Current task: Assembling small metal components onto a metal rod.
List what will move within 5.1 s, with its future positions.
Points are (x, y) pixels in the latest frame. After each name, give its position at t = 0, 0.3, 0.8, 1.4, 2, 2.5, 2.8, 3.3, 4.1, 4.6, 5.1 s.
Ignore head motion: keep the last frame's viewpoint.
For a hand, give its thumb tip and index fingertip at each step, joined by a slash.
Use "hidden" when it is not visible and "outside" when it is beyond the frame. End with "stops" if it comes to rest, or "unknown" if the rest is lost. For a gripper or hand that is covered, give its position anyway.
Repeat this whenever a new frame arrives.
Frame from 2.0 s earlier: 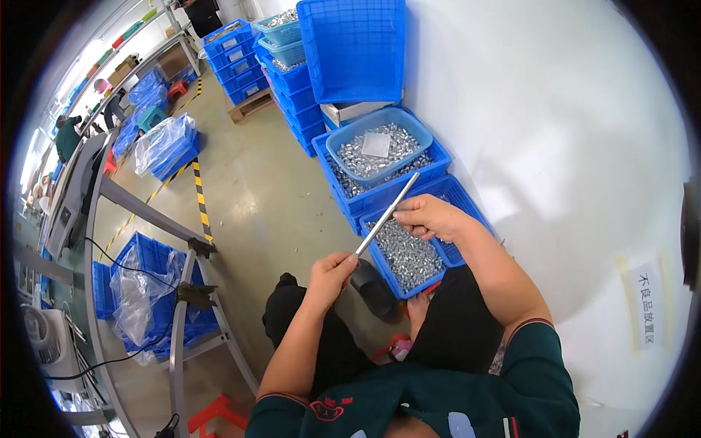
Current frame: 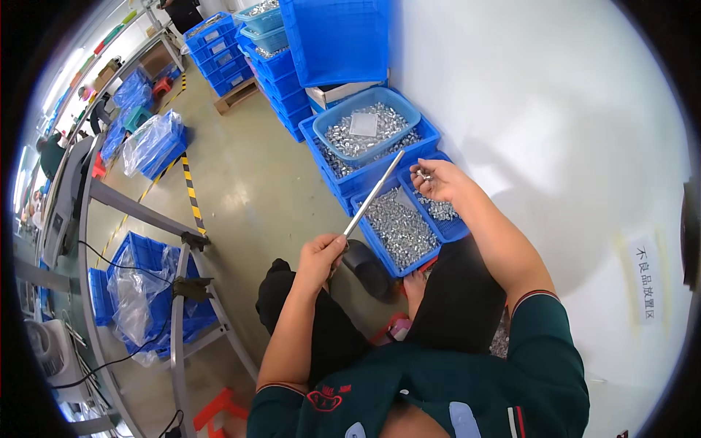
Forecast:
handful of small metal components: (424, 175) (423, 172) (424, 175) (421, 173) (407, 189) (425, 167) (420, 170) (413, 189) (425, 173) (416, 180) (413, 184)
right hand: (420, 158)/(415, 167) (420, 160)/(411, 163) (414, 153)/(409, 162) (412, 150)/(406, 158) (398, 176)/(390, 180) (423, 148)/(417, 157) (410, 160)/(410, 164) (401, 175)/(396, 181) (416, 152)/(410, 159) (402, 161)/(398, 167) (410, 178)/(401, 171)

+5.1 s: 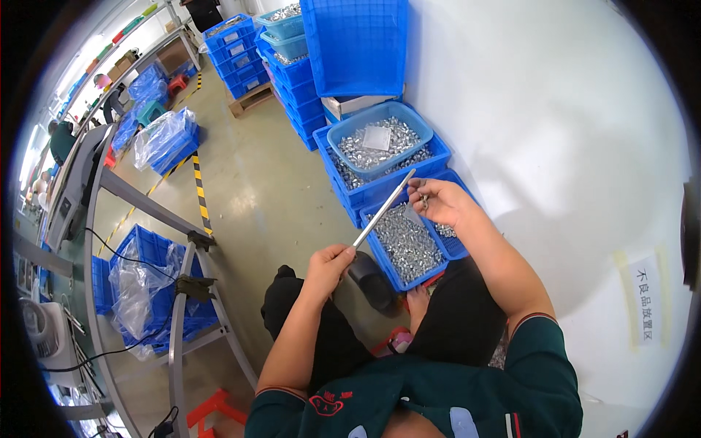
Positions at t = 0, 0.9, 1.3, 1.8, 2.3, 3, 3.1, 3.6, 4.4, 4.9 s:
handful of small metal components: (423, 197) (436, 180) (441, 182) (428, 182) (432, 187) (431, 188) (431, 189) (421, 198) (432, 181) (431, 186)
right hand: (420, 190)/(412, 184) (436, 168)/(431, 167) (434, 163)/(432, 167) (427, 167)/(422, 167) (427, 167)/(418, 168) (420, 170)/(419, 170) (419, 169)/(421, 171) (409, 179)/(409, 186) (433, 158)/(426, 168) (423, 164)/(420, 171)

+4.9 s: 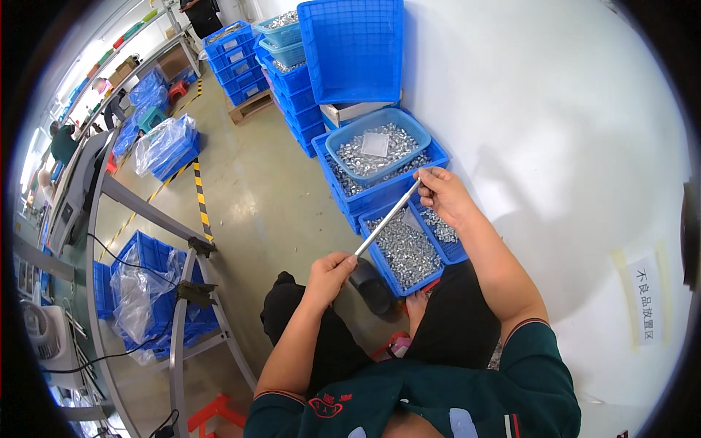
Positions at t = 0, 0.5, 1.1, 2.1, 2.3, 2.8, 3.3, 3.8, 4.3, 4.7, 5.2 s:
silver metal rod: (388, 218) (381, 214) (392, 222) (385, 216) (385, 220) (382, 218) (388, 220) (388, 220) (396, 211) (415, 222) (422, 226)
left hand: (353, 258)/(356, 265) (350, 256)/(354, 262) (356, 261)/(358, 267) (353, 258)/(356, 264) (353, 259)/(356, 265) (350, 258)/(354, 264) (354, 261)/(356, 267) (354, 258)/(355, 263) (363, 252)/(362, 255) (382, 254)/(379, 254) (394, 255)/(392, 266)
right hand: (420, 170)/(417, 178) (415, 188)/(410, 187) (429, 167)/(426, 170) (418, 170)/(415, 177) (412, 184)/(414, 187) (425, 180)/(419, 171) (421, 177)/(416, 166) (421, 177)/(417, 163) (430, 168)/(426, 167) (448, 185)/(447, 190) (455, 191)/(453, 194)

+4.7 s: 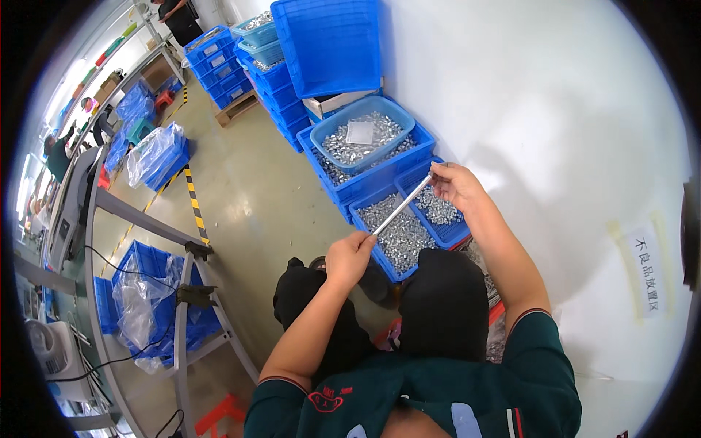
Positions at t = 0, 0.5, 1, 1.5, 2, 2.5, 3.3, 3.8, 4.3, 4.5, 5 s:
silver metal rod: (402, 205) (409, 209) (413, 204) (410, 203) (410, 196) (423, 203) (370, 206) (368, 212) (371, 211) (372, 210) (372, 202)
handful of small metal components: hidden hidden hidden hidden hidden hidden hidden hidden (402, 229) (405, 228) (408, 194)
left hand: (371, 239)/(368, 240) (383, 239)/(383, 250) (380, 235)/(378, 242) (385, 236)/(386, 246) (390, 228)/(392, 236) (403, 233)/(402, 241) (352, 244)/(351, 240) (346, 253)/(348, 248) (349, 253)/(350, 249) (350, 250)/(351, 248) (348, 243)/(349, 238)
right hand: (432, 165)/(432, 170) (440, 171)/(438, 174) (447, 172)/(436, 173) (440, 170)/(431, 170) (432, 203)/(430, 194) (415, 226)/(409, 221) (396, 230)/(395, 221) (384, 251)/(382, 243) (394, 218)/(393, 225) (397, 213)/(396, 220) (403, 183)/(394, 188)

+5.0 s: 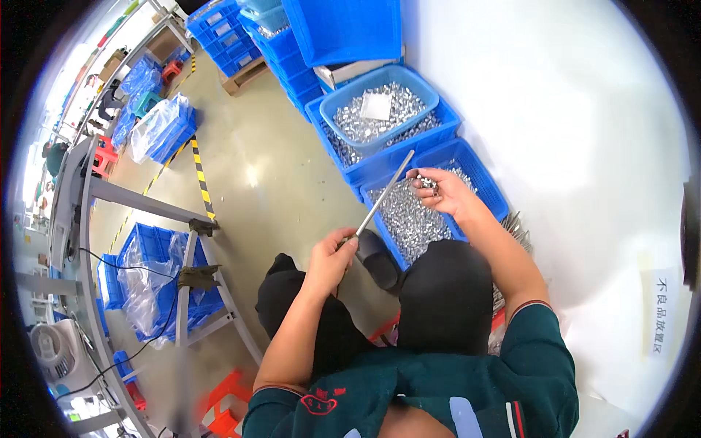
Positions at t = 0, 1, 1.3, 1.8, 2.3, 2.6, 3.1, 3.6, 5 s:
silver metal rod: (384, 194) (397, 182) (402, 182) (400, 170) (388, 183) (391, 193) (395, 184) (387, 182) (382, 184)
handful of small metal components: (427, 184) (455, 155) (462, 161) (403, 221) (446, 176) (456, 162) (420, 201) (443, 180) (443, 174)
left hand: (355, 240)/(357, 232) (358, 239)/(370, 236) (360, 237)/(371, 234) (362, 227)/(370, 230) (351, 236)/(357, 236) (348, 244)/(354, 243) (354, 238)/(361, 237) (351, 235)/(357, 236) (346, 238)/(353, 239)
right hand: (422, 171)/(411, 176) (442, 123)/(427, 129) (450, 125)/(434, 134) (387, 216)/(384, 216) (431, 157)/(423, 161) (450, 135)/(441, 145) (396, 186)/(395, 188) (431, 163)/(422, 167) (432, 151)/(425, 163)

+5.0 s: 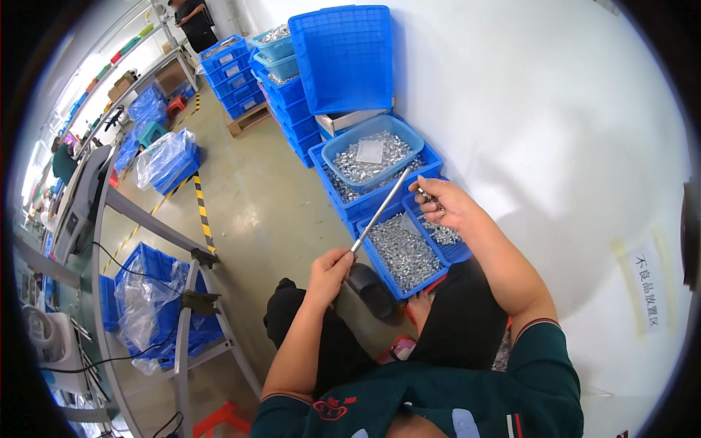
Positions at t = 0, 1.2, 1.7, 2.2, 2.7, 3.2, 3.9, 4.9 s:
silver metal rod: (380, 210) (387, 220) (397, 214) (394, 204) (390, 215) (394, 216) (382, 206) (391, 215)
handful of small metal components: (429, 199) (435, 198) (444, 192) (402, 236) (447, 189) (437, 194) (417, 222) (432, 194)
left hand: (351, 255)/(357, 258) (355, 261)/(357, 260) (361, 259)/(366, 263) (366, 248)/(371, 252) (357, 259)/(362, 261) (358, 259)/(365, 261) (354, 248)/(361, 253) (357, 258)/(362, 261)
right hand: (420, 181)/(415, 191) (419, 177)/(420, 180) (431, 174)/(429, 179) (389, 228)/(388, 232) (442, 167)/(432, 177) (429, 167)/(419, 177) (405, 213)/(399, 216) (425, 168)/(416, 180)

